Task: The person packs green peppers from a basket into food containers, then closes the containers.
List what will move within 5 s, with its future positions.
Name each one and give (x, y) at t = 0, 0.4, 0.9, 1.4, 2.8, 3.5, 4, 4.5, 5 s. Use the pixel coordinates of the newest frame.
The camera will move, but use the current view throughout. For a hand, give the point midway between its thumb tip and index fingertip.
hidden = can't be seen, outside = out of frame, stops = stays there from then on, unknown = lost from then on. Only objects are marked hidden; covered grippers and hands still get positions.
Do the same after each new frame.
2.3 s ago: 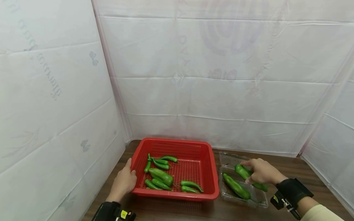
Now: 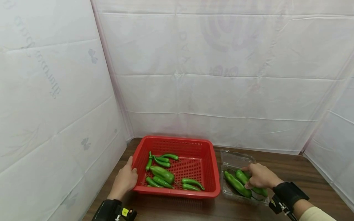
right hand: (239, 179) (239, 181) (239, 182) (238, 182) (234, 181) (233, 183) (233, 183) (233, 183) (232, 173)

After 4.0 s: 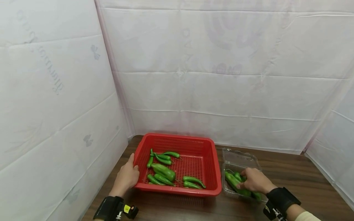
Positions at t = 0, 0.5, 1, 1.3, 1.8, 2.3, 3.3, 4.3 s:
right hand: (234, 182) (234, 182) (233, 172) (229, 166) (213, 154) (202, 153) (196, 159) (184, 186)

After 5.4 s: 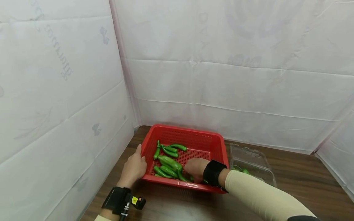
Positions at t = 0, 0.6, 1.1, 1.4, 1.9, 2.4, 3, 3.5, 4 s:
pair of slender green peppers: (199, 180) (199, 180) (200, 178) (200, 176) (201, 175) (201, 173) (201, 172) (202, 170) (203, 169)
right hand: (190, 179) (190, 181) (190, 180) (191, 178) (191, 177) (191, 176) (191, 174) (192, 173) (192, 171)

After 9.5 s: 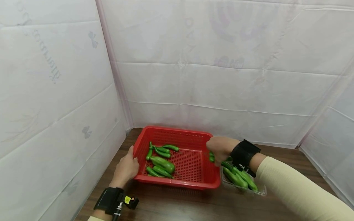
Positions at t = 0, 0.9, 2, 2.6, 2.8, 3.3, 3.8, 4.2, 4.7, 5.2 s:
pair of slender green peppers: (221, 161) (231, 162) (246, 165) (250, 167) (250, 168) (251, 169) stops
right hand: (212, 163) (220, 165) (236, 164) (238, 166) (239, 167) (240, 168) stops

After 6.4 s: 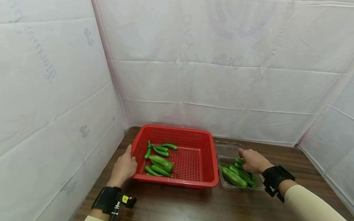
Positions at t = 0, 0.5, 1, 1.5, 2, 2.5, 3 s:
right hand: (238, 164) (234, 166) (234, 167) (236, 168) (236, 160) (218, 149) (190, 145)

